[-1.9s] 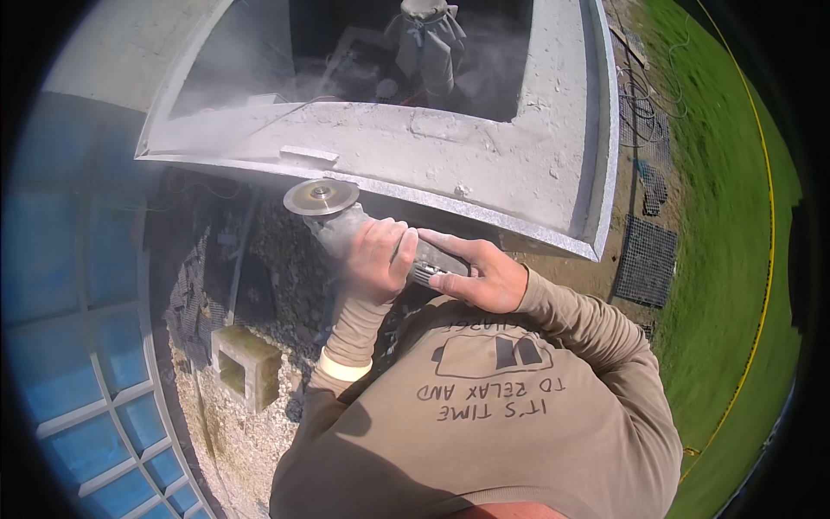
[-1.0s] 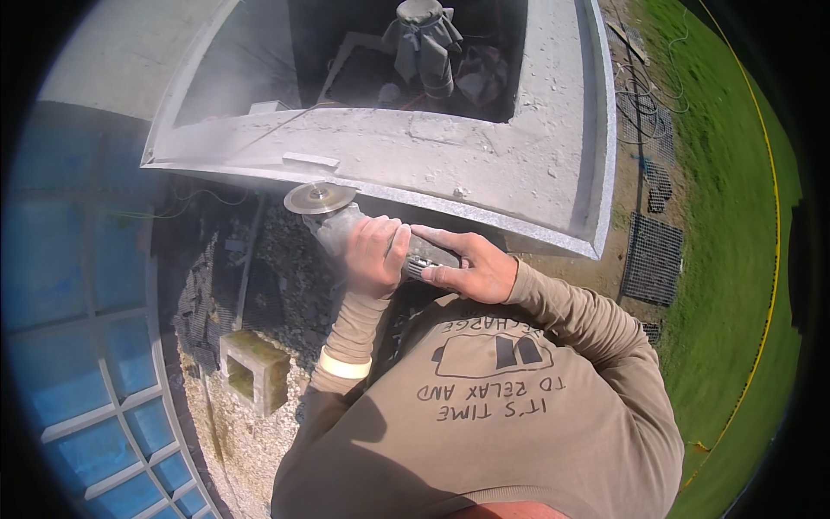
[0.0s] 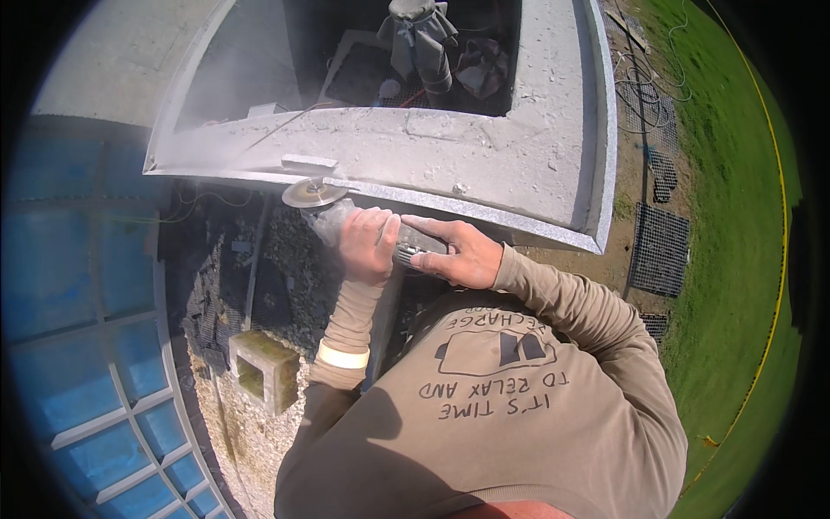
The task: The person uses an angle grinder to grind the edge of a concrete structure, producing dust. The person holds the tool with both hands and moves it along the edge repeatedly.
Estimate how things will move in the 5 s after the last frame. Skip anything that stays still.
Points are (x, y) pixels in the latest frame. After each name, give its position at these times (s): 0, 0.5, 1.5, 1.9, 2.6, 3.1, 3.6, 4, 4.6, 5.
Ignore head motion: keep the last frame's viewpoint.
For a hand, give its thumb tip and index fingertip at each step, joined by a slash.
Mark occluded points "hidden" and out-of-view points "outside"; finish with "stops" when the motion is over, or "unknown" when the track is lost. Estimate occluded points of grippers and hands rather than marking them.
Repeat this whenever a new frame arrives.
dusty gray angle grinder: (362, 231) (373, 243) (372, 245) (367, 239) (384, 253) (388, 253) (378, 241) (378, 237) (394, 253) (382, 243)
left hand: (395, 230)/(396, 216) (416, 246)/(418, 230) (414, 243)/(417, 229) (409, 240)/(410, 223) (430, 255)/(433, 240) (434, 252)/(434, 236) (415, 239)/(415, 223) (409, 234)/(409, 218) (439, 254)/(440, 239) (422, 245)/(422, 227)
right hand: (419, 265)/(409, 225) (441, 279)/(425, 228) (442, 280)/(427, 229) (432, 275)/(419, 230) (462, 295)/(443, 243) (463, 289)/(440, 236) (436, 270)/(417, 222) (433, 269)/(414, 226) (468, 291)/(446, 237) (444, 278)/(425, 227)

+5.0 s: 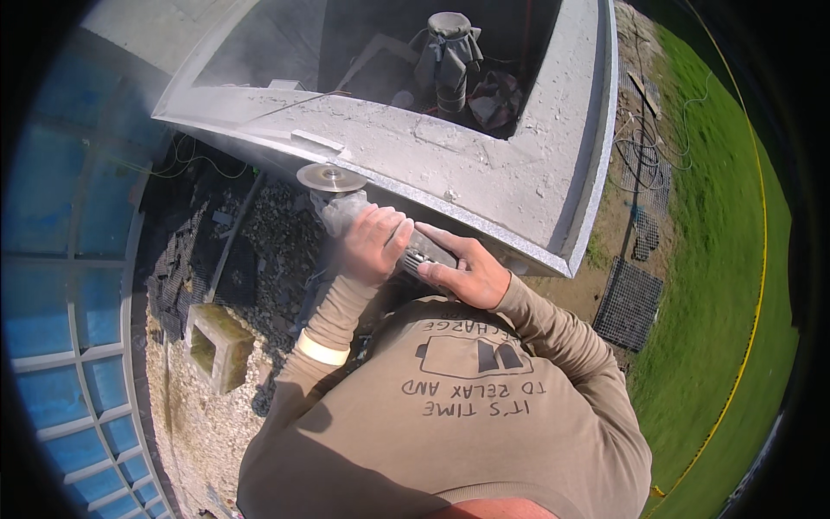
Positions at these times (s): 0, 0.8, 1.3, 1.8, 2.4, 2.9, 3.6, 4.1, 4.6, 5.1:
dusty gray angle grinder: (370, 227) (386, 243) (373, 232) (373, 226) (383, 241) (371, 226) (392, 247) (377, 234) (374, 224) (397, 248)
left hand: (405, 239)/(409, 221) (423, 254)/(429, 240) (405, 241)/(412, 225) (402, 235)/(408, 220) (418, 255)/(427, 239) (402, 236)/(408, 221) (429, 262)/(436, 248) (411, 246)/(420, 232) (404, 236)/(410, 219) (431, 263)/(441, 248)
right hand: (422, 269)/(413, 222) (445, 295)/(438, 249) (426, 279)/(419, 236) (422, 270)/(416, 233) (443, 292)/(436, 245) (421, 269)/(414, 226) (455, 300)/(448, 253) (435, 281)/(429, 238) (419, 266)/(416, 226) (460, 300)/(452, 253)

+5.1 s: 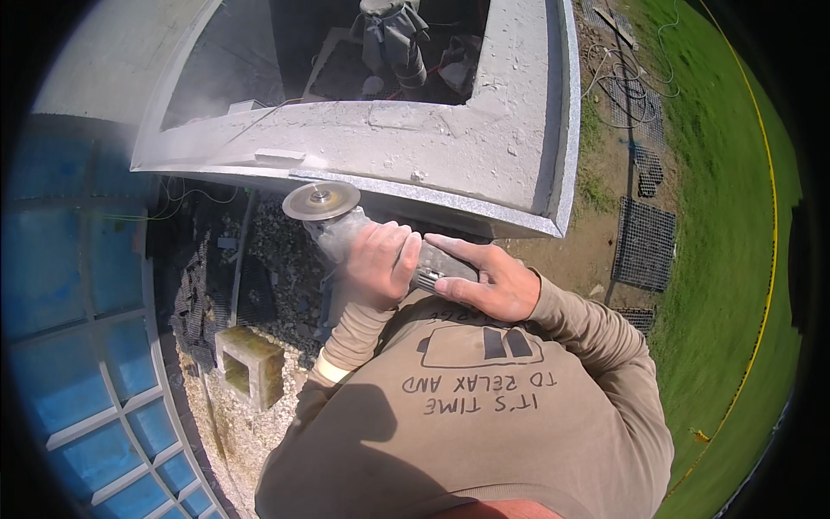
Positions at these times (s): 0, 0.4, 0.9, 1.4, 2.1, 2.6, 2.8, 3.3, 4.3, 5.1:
dusty gray angle grinder: (371, 245) (356, 237) (352, 231) (371, 246) (350, 228) (375, 248) (370, 245) (354, 228) (364, 242) (379, 249)
left hand: (412, 251)/(416, 235) (394, 241)/(398, 226) (389, 236)/(391, 220) (414, 253)/(417, 238) (386, 232)/(388, 217) (420, 253)/(423, 240) (412, 251)/(415, 238) (389, 233)/(391, 219) (401, 246)/(404, 231) (421, 254)/(423, 239)
right hand: (441, 287)/(430, 237) (420, 275)/(411, 229) (410, 267)/(401, 223) (442, 291)/(432, 240) (405, 264)/(397, 221) (450, 291)/(441, 244) (440, 289)/(431, 240) (410, 263)/(404, 223) (428, 279)/(417, 237) (451, 287)/(437, 240)

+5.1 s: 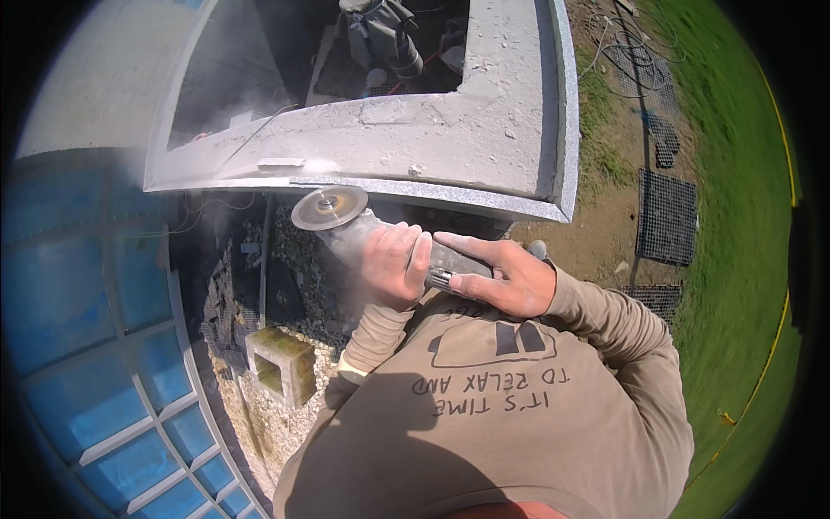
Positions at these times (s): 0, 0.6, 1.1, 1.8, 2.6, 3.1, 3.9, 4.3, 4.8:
dusty gray angle grinder: (381, 249) (372, 243) (372, 238) (388, 250) (377, 232) (403, 248) (381, 230) (391, 241) (407, 251)
left hand: (426, 250)/(425, 235) (412, 240)/(413, 225) (411, 236)/(411, 222) (434, 247)/(434, 233) (415, 228)/(410, 213) (442, 240)/(439, 227) (411, 225)/(412, 212) (425, 234)/(426, 222) (444, 242)/(446, 230)
right hand: (455, 283)/(440, 235) (438, 271)/(422, 225) (437, 269)/(417, 221) (470, 283)/(449, 236) (434, 254)/(419, 213) (475, 273)/(452, 229) (442, 252)/(421, 215) (457, 263)/(433, 219) (483, 277)/(455, 230)

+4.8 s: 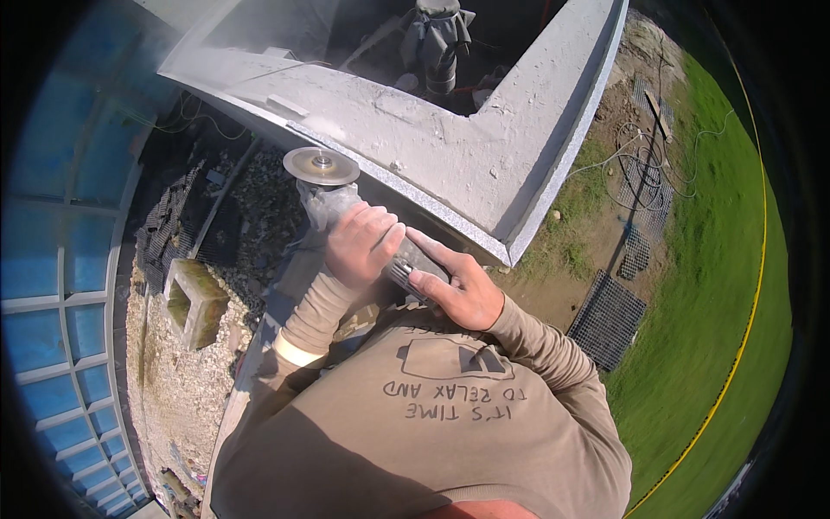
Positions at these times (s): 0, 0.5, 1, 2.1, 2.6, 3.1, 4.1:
dusty gray angle grinder: (358, 228) (345, 207) (362, 235) (356, 224) (361, 230) (351, 210) (363, 231)
left hand: (394, 238)/(401, 227) (373, 216)/(379, 202) (398, 248)/(406, 235) (389, 236)/(396, 222) (397, 244)/(405, 231) (378, 222)/(385, 209) (399, 246)/(408, 233)
right hand: (415, 279)/(409, 231) (392, 248)/(387, 205) (421, 287)/(415, 236) (411, 272)/(404, 224) (422, 282)/(415, 235) (396, 257)/(394, 214) (422, 287)/(419, 241)

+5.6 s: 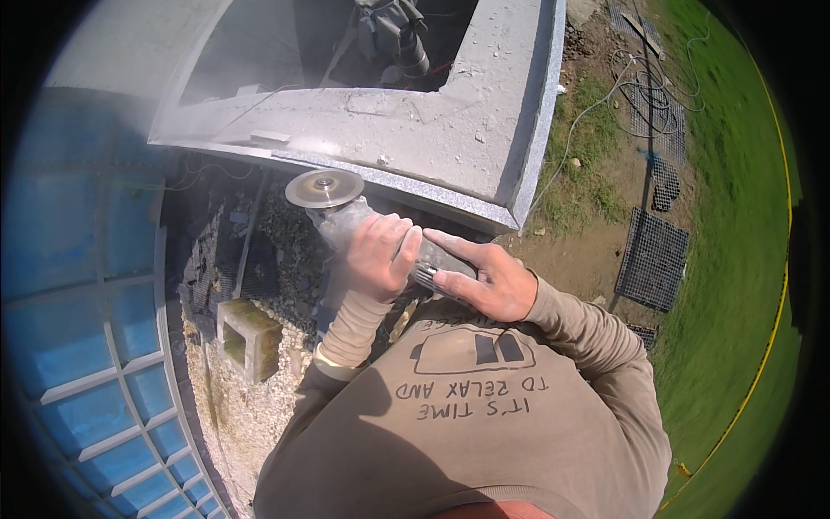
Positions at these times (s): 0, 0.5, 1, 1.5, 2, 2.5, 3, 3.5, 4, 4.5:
dusty gray angle grinder: (371, 239) (355, 222) (367, 232) (372, 236) (357, 221) (377, 242) (368, 233) (361, 225) (384, 247) (372, 229)
left hand: (411, 244)/(416, 228) (389, 222)/(391, 208) (405, 237)/(410, 223) (414, 242)/(417, 226) (390, 221)/(393, 207) (417, 248)/(423, 232) (407, 239)/(411, 222) (394, 230)/(395, 215) (429, 250)/(430, 238) (408, 229)/(409, 216)
right hand: (440, 279)/(428, 231) (409, 251)/(402, 210) (434, 270)/(424, 229) (441, 276)/(429, 230) (412, 252)/(405, 209) (447, 284)/(436, 236) (427, 281)/(417, 223) (419, 281)/(408, 222) (459, 307)/(442, 239) (432, 279)/(419, 223)

